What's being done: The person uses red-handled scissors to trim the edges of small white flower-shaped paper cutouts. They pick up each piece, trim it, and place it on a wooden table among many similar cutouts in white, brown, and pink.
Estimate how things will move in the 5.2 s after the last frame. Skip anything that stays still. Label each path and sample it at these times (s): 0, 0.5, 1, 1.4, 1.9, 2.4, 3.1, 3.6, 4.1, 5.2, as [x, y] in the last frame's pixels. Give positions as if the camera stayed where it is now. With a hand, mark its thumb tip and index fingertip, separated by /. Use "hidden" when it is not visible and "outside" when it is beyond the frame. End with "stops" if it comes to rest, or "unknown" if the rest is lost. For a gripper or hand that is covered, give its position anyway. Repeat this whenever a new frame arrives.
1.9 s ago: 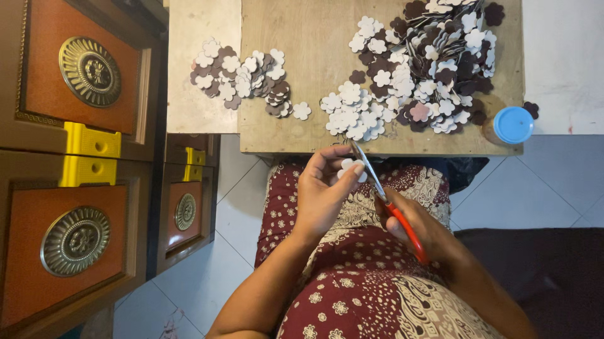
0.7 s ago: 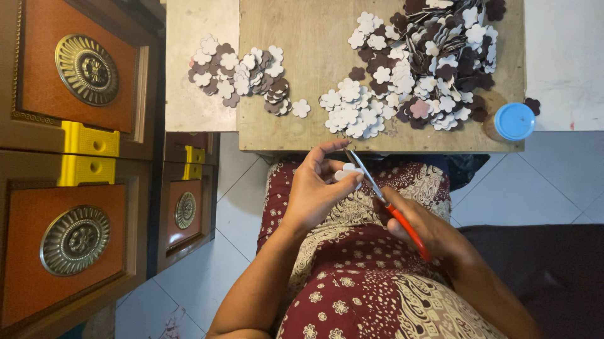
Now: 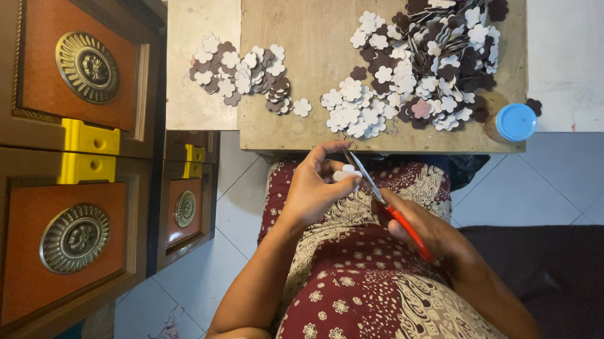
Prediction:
red-handled scissors: [385, 203] [381, 205] [379, 198] [378, 201] [380, 195] [379, 206] [376, 207] [373, 209] [371, 211] [374, 214]
white paper flower cutout: [347, 175] [343, 176] [344, 167] [348, 165] [356, 152] [354, 170] [348, 172] [342, 172] [344, 175] [352, 178]
left hand: [357, 181]/[347, 145] [352, 181]/[343, 149] [347, 167]/[341, 154] [351, 163]/[345, 152] [359, 153]/[356, 140] [359, 171]/[355, 159] [354, 173]/[351, 160] [347, 173]/[341, 158] [345, 178]/[340, 165] [345, 176]/[344, 167]
right hand: [393, 224]/[373, 203] [382, 225]/[375, 201] [373, 217]/[373, 201] [371, 221]/[366, 198] [380, 211]/[361, 203] [384, 227]/[363, 209] [378, 228]/[367, 219] [378, 229]/[367, 222] [379, 231]/[362, 216] [380, 235]/[366, 225]

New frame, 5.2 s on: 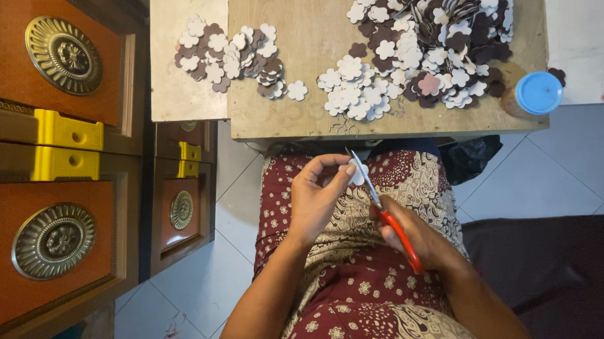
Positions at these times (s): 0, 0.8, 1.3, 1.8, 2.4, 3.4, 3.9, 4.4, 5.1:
red-handled scissors: [381, 208] [389, 208] [388, 207] [387, 210] [385, 211] [382, 216] [392, 198] [375, 201] [385, 201]
white paper flower cutout: [357, 171] [374, 182] [370, 182] [362, 184] [357, 184] [345, 194] hidden hidden hidden
white paper flower cutout: [297, 90] [297, 90] [297, 90] [297, 90] [297, 90] [297, 90] [297, 90] [298, 96] [352, 167]
left hand: [349, 170]/[348, 161] [368, 175]/[364, 168] [362, 176]/[361, 168] [357, 176]/[356, 167] [354, 176]/[340, 152] [346, 186]/[336, 156] [350, 94]/[337, 77] [307, 101]/[295, 87] [353, 170]/[348, 161]
right hand: [389, 229]/[373, 220] [396, 234]/[371, 201] [397, 233]/[373, 214] [394, 234]/[381, 223] [388, 236]/[376, 216] [386, 238]/[376, 223] [391, 216]/[385, 216] [380, 206]/[376, 218] [389, 224]/[370, 205]

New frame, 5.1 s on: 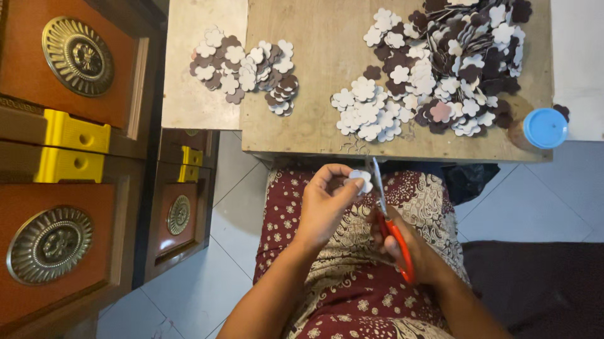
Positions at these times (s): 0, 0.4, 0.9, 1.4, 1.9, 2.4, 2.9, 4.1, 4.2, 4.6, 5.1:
left hand: [357, 183]/[352, 174] [363, 191]/[355, 176] [363, 192]/[355, 177] [362, 190]/[354, 176] [351, 184]/[351, 169] [357, 188]/[345, 163] [358, 189]/[347, 167] [363, 190]/[352, 177] [362, 190]/[352, 178] [365, 190]/[354, 178] [362, 189]/[355, 172]
right hand: [390, 240]/[371, 219] [394, 247]/[370, 217] [391, 245]/[372, 224] [392, 246]/[378, 234] [392, 246]/[376, 237] [392, 248]/[371, 228] [393, 250]/[375, 236] [394, 249]/[370, 216] [395, 246]/[371, 217] [397, 245]/[374, 226] [400, 248]/[378, 234]

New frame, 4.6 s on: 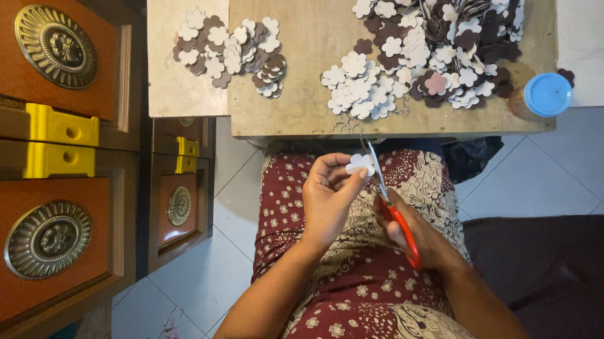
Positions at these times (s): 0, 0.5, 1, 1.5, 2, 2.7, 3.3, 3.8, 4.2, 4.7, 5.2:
white paper flower cutout: [361, 166] [359, 164] [360, 165] [357, 164] [356, 163] [367, 169] [382, 173] [374, 169] [373, 179] stops
left hand: [362, 172]/[351, 160] [359, 171]/[351, 154] [361, 172]/[352, 156] [354, 170]/[351, 152] [348, 166]/[337, 141] [365, 173]/[357, 159] [376, 180]/[372, 178] [366, 174]/[362, 172] stops
right hand: [395, 225]/[373, 209] [398, 228]/[377, 217] [401, 229]/[375, 212] [398, 231]/[380, 220] [392, 233]/[381, 225] [401, 229]/[372, 208] [406, 227]/[372, 197] [398, 230]/[376, 213] [399, 231]/[369, 203] [399, 234]/[374, 190] [398, 230]/[372, 199]

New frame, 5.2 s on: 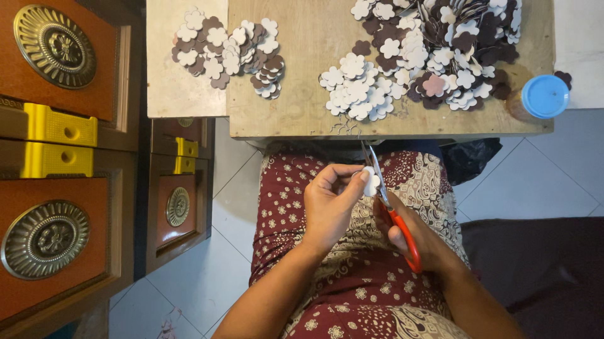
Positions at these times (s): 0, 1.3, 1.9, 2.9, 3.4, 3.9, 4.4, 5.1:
white paper flower cutout: [369, 181] [354, 174] [355, 174] [355, 171] [353, 170] [354, 170] [351, 166] [350, 165]
left hand: [363, 175]/[363, 171] [360, 173]/[352, 157] [361, 176]/[352, 158] [360, 174]/[350, 156] [357, 173]/[345, 152] [358, 174]/[344, 151] [352, 171]/[336, 145] [353, 171]/[337, 144]
right hand: [396, 231]/[371, 200] [390, 226]/[369, 211] [393, 229]/[372, 218] [392, 231]/[368, 205] [393, 231]/[371, 217] [395, 231]/[370, 218] [395, 231]/[378, 224] [393, 231]/[368, 212]

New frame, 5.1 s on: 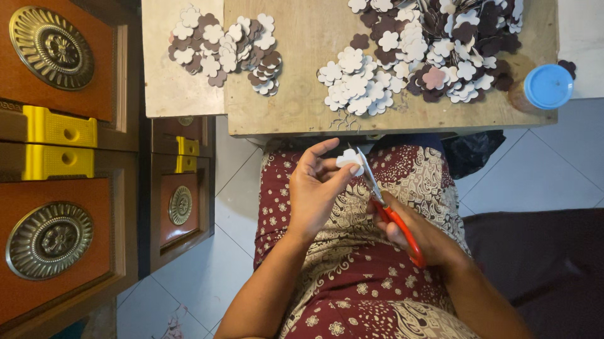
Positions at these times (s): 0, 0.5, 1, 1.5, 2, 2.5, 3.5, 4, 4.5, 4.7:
white paper flower cutout: [350, 162] [354, 165] [354, 164] [353, 164] [354, 163] [370, 171] [373, 175] [372, 177] stops
left hand: [353, 168]/[336, 141] [355, 170]/[340, 145] [356, 169]/[340, 144] [349, 167]/[330, 141] [353, 167]/[340, 146] [372, 174]/[369, 177] [367, 173]/[367, 166] [366, 173]/[364, 164] [371, 178]/[365, 164] [369, 179]/[362, 163]
right hand: [393, 228]/[369, 209] [396, 227]/[370, 212] [397, 227]/[374, 216] [393, 228]/[378, 224] [391, 225]/[375, 219] [399, 226]/[367, 210] [393, 229]/[369, 195] [392, 229]/[369, 199] [399, 232]/[372, 190] [398, 231]/[371, 193]

